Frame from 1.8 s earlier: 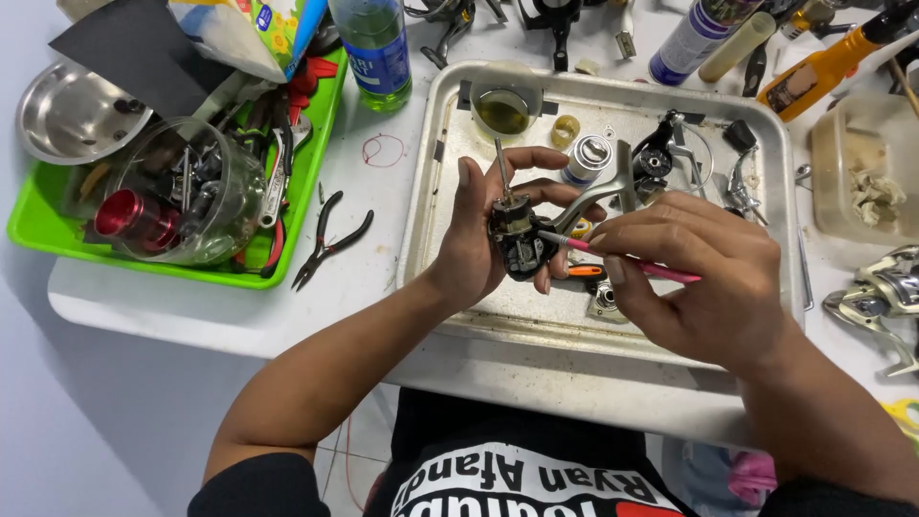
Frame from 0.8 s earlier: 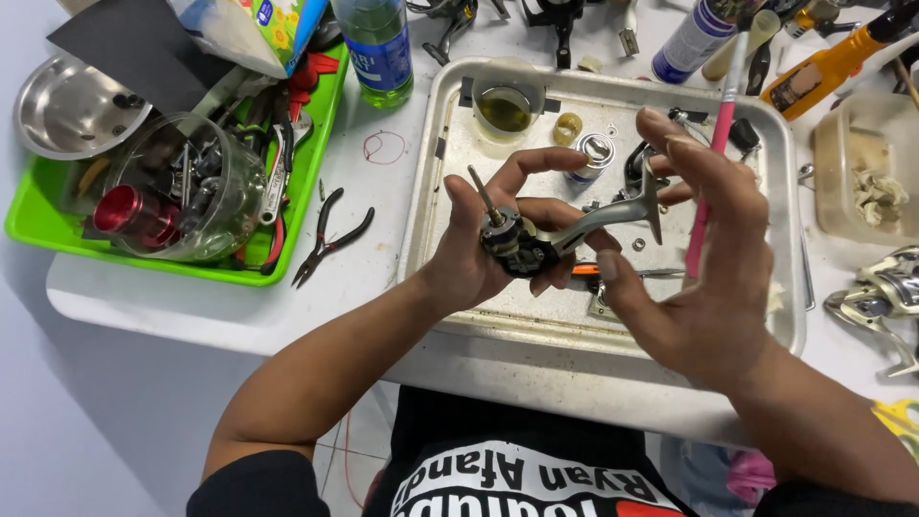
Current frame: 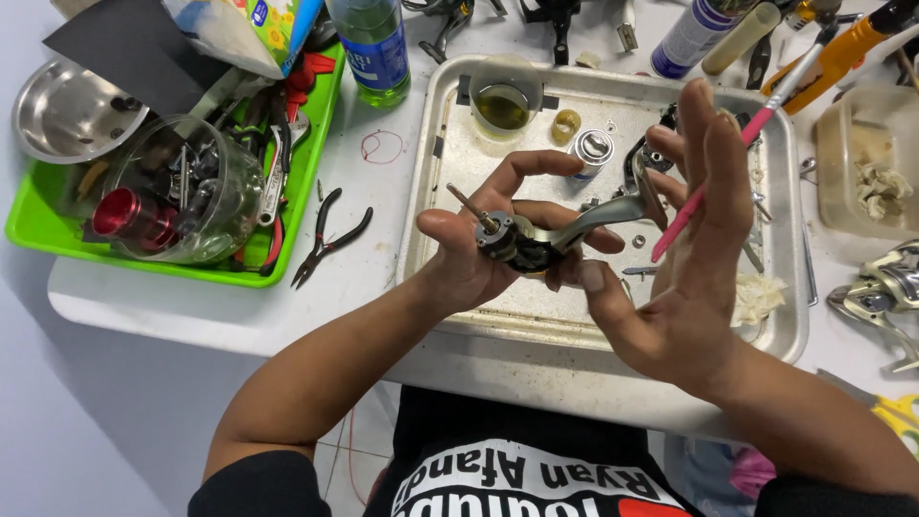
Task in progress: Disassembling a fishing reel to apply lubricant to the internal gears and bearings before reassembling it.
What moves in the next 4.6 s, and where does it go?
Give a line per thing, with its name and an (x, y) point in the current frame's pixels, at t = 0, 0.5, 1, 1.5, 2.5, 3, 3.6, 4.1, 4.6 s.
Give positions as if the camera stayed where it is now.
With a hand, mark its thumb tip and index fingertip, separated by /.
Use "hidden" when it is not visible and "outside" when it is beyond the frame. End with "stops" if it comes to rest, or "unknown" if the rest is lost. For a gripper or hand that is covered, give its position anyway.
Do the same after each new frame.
black fishing reel body with silver foot: (534, 248) (523, 260) (528, 256) (568, 261) (583, 255) (542, 193) (517, 190) (518, 188) (539, 203)
pink-handled paintbrush: (747, 136) (707, 151) (647, 158) (634, 124) (607, 135) (663, 120) (632, 142) (635, 130) (688, 94)
left hand: (425, 223)/(577, 178) (409, 214)/(550, 224) (422, 204)/(545, 216) (522, 298)/(608, 166) (555, 291)/(608, 157) (541, 206)/(549, 156) (516, 194)/(521, 161) (519, 190)/(525, 161) (497, 169)/(531, 161)
right hand: (591, 255)/(726, 129) (610, 290)/(668, 168) (636, 228)/(613, 195) (670, 160)/(624, 150) (653, 146)/(591, 166) (651, 180)/(626, 155) (615, 210)/(597, 176) (622, 194)/(600, 164) (734, 137)/(667, 95)

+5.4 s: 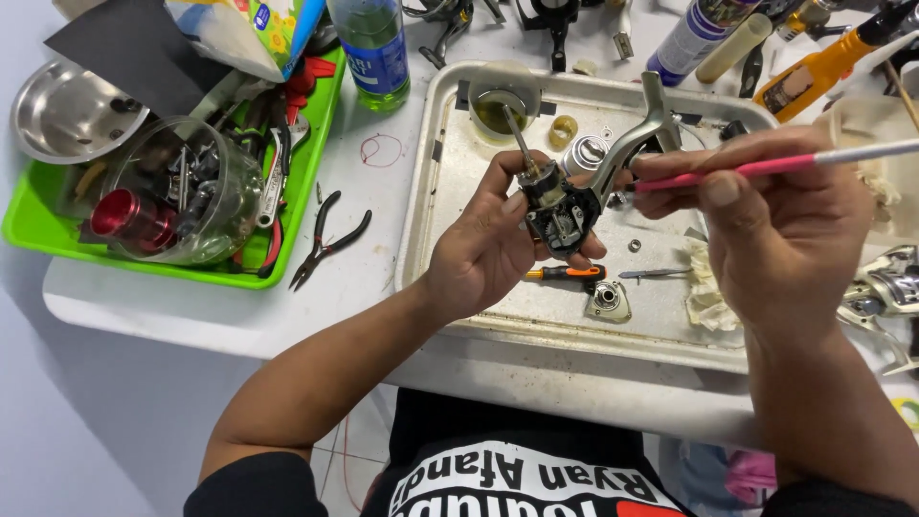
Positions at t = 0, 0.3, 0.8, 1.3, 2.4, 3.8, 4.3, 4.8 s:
black fishing reel body with silver foot: (561, 213) (557, 221) (558, 224) (556, 222) (562, 224) (536, 210) (530, 204) (523, 195)
pink-handled paintbrush: (783, 165) (725, 217) (691, 247) (671, 261) (675, 250) (595, 164) (587, 173) (584, 176)
left hand: (519, 200)/(545, 173) (519, 203)/(544, 179) (518, 203)/(546, 181) (520, 206)/(536, 185) (526, 207)/(540, 184) (484, 195)/(516, 157) (480, 193)/(510, 162) (466, 172)/(515, 146)
right hand: (714, 188)/(705, 162) (667, 215)/(649, 202) (635, 233)/(619, 221) (618, 244)/(604, 231) (621, 236)/(609, 224) (589, 183)/(594, 195) (578, 187)/(590, 201) (571, 189)/(583, 196)

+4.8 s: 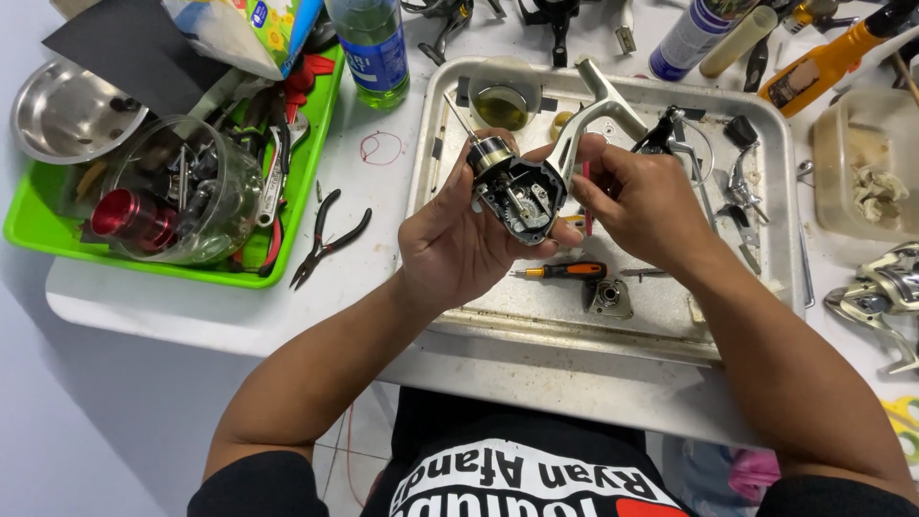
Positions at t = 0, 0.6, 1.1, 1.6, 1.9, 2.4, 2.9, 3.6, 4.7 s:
black fishing reel body with silver foot: (523, 192) (541, 232) (544, 250) (543, 247) (544, 242) (551, 240) (555, 233) (553, 232) (533, 225)
pink-handled paintbrush: (586, 172) (585, 161) (587, 162) (588, 161) (598, 152) (606, 154) stops
left hand: (465, 170)/(514, 143) (490, 216)/(534, 178) (501, 234)/(536, 195) (500, 221)/(534, 183) (502, 208)/(549, 191) (508, 202)/(564, 182) (507, 207)/(556, 179) (509, 205)/(559, 178) (513, 182)/(557, 184)
right hand: (573, 186)/(585, 193) (569, 190)/(549, 180) (567, 177)/(598, 205) (565, 180)/(593, 191) (573, 166)/(597, 191) (584, 160)/(594, 190) (581, 162)/(592, 190) (584, 162)/(592, 192) (582, 164)/(600, 197)

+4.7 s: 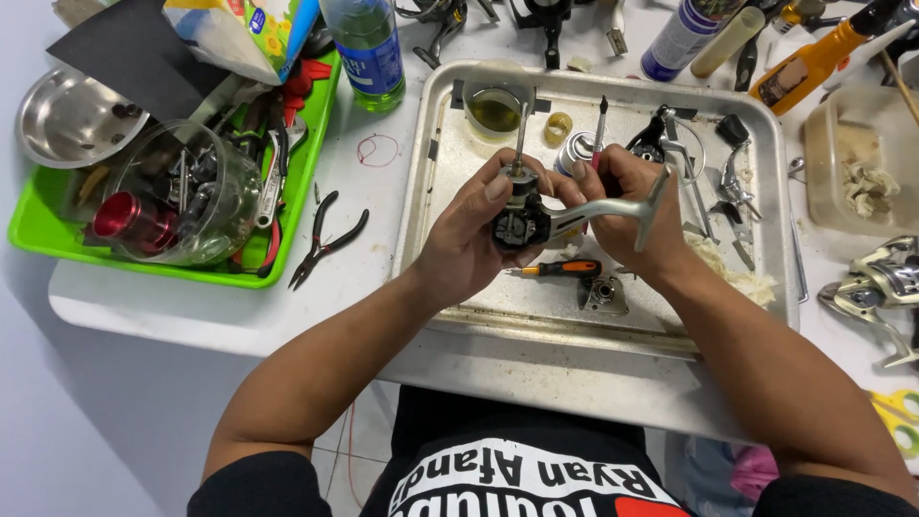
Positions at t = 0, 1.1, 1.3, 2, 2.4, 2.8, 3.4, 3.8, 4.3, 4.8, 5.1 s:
black fishing reel body with silver foot: (524, 221) (445, 169) (445, 171) (457, 185) (472, 201) (486, 213) (521, 263) (526, 267) stops
pink-handled paintbrush: (597, 158) (595, 133) (633, 108) (603, 96) (602, 117) stops
left hand: (503, 180)/(547, 182) (418, 114)/(471, 119) (426, 117)/(467, 119) (414, 112)/(496, 142) (435, 118)/(523, 162) (460, 131)/(542, 183) (526, 165)/(558, 241) (535, 173)/(556, 229) (538, 177)/(563, 225) (542, 178)/(571, 222) (538, 175)/(570, 218)
right hand: (573, 163)/(591, 195) (579, 147)/(596, 158) (610, 120)/(635, 133) (613, 103)/(617, 110) (618, 113)/(631, 120) (602, 125)/(610, 90) (576, 259)/(565, 248) (576, 256)/(567, 253) (577, 254)/(575, 272) (571, 268)/(569, 266) (574, 271)/(574, 261)

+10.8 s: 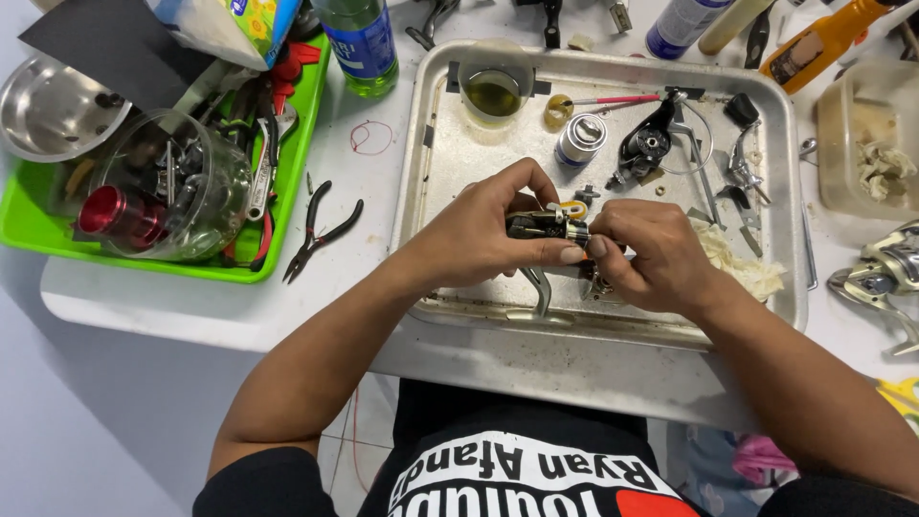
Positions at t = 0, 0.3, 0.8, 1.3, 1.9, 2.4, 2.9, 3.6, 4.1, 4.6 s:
left hand: (574, 255)/(552, 209) (566, 217)/(568, 194) (560, 199)/(571, 185) (575, 231)/(578, 180) (587, 254)/(594, 212) (587, 252)/(587, 207) (578, 243)/(571, 182) (577, 242)/(572, 179) (579, 240)/(572, 181) (544, 185)/(567, 183)
right hand: (595, 237)/(592, 251) (605, 225)/(597, 247) (600, 216)/(594, 243) (592, 223)/(588, 222) (594, 249)/(592, 236) (603, 245)/(593, 236) (597, 233)/(594, 224) (595, 232)/(600, 218) (601, 222)/(594, 215) (589, 228)/(588, 214)

